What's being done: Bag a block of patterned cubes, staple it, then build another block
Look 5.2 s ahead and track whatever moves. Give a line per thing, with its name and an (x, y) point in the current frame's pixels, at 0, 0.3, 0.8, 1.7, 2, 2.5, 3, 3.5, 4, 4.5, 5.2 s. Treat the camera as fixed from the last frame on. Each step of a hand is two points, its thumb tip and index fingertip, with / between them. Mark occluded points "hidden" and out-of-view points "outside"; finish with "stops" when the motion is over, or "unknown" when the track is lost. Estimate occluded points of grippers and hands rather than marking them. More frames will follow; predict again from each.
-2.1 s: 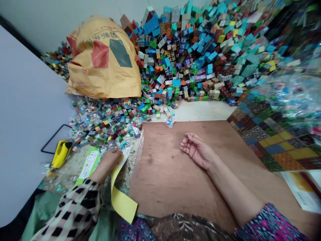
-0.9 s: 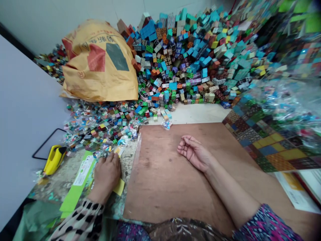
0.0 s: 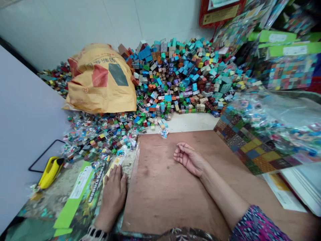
small bagged blue toy figure: (164, 133) (164, 133) (164, 133) (138, 144) (135, 146) (129, 150) (120, 157) stops
left hand: (123, 176)/(121, 167) (122, 179)/(122, 168) (122, 180)/(126, 169) (126, 146)/(127, 141) (117, 146)/(115, 143) (120, 136)/(118, 137) (116, 137)/(113, 138) (113, 136)/(111, 137) (111, 136)/(109, 138) (124, 139)/(123, 139) (131, 164)/(129, 153)
right hand: (179, 147)/(180, 146) (179, 148)/(179, 146) (170, 150)/(172, 149) (137, 138)/(137, 130) (132, 137)/(133, 132) (135, 137)/(135, 135) (128, 141)/(128, 136) (136, 141)/(133, 141) (141, 135)/(137, 131) (124, 143)/(124, 136) (130, 142)/(128, 139)

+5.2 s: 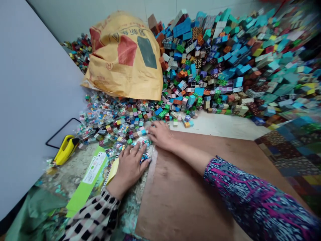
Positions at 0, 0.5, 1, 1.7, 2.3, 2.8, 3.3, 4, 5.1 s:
left hand: (148, 158)/(146, 146) (148, 158)/(146, 147) (147, 158)/(145, 147) (148, 158)/(145, 148) (148, 157)/(145, 148) (148, 157)/(143, 149) (148, 156)/(143, 148) (148, 156)/(143, 148) (142, 155)/(136, 142)
right hand: (149, 134)/(146, 130) (126, 144)/(126, 135) (126, 142)/(122, 135) (127, 139)/(123, 136) (140, 131)/(136, 131) (142, 122)/(138, 121) (138, 133)/(133, 133) (141, 130)/(137, 128) (148, 128)/(148, 126)

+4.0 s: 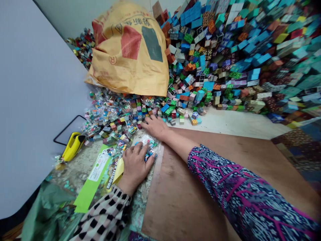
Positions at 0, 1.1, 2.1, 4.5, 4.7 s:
left hand: (153, 154)/(148, 145) (147, 153)/(141, 140) (117, 141)/(109, 137) (135, 130)/(128, 113) (138, 128)/(131, 111)
right hand: (146, 127)/(142, 125) (154, 125)/(153, 123) (136, 159)/(135, 140) (137, 131)/(138, 112) (138, 131)/(140, 113)

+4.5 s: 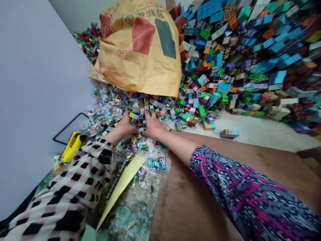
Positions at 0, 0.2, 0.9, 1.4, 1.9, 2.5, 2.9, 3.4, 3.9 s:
handful of patterned cubes: (138, 120) (141, 119) (186, 109) hidden hidden hidden hidden hidden hidden
dark red cube block: hidden hidden hidden hidden hidden (238, 129) (256, 145) stops
left hand: (141, 131)/(134, 113) (144, 129)/(138, 110) (190, 117)/(185, 107) (169, 119)/(170, 116) (130, 119)/(128, 122) (100, 135)/(104, 134) unknown
right hand: (143, 133)/(145, 112) (144, 132)/(147, 114) (186, 121)/(188, 100) (213, 114)/(207, 103) (148, 136)/(140, 133) (234, 132)/(233, 130) (202, 134)/(198, 128) (157, 144)/(157, 147) (157, 147)/(154, 142)

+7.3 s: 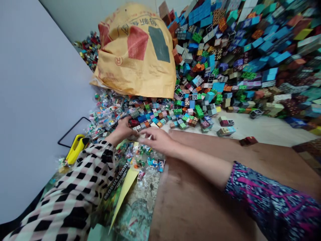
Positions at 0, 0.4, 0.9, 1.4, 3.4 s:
left hand: (138, 133)/(131, 118) (139, 132)/(131, 119) (138, 132)/(132, 120) (141, 127)/(136, 119) (192, 106)/(189, 104)
right hand: (142, 138)/(141, 133) (168, 110)/(167, 107) (144, 143)/(142, 128) (151, 130)/(159, 106) (194, 121)/(197, 108)

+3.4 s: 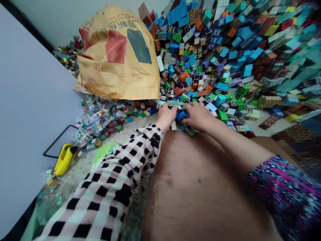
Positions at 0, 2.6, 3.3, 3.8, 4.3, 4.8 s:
left hand: (177, 106)/(175, 104) (154, 98)/(154, 96) (186, 116)/(191, 107) (132, 123)/(129, 114) (134, 121)/(134, 120) (140, 125)/(136, 121)
right hand: (181, 120)/(183, 108) (184, 129)/(180, 124) (190, 129)/(185, 125) stops

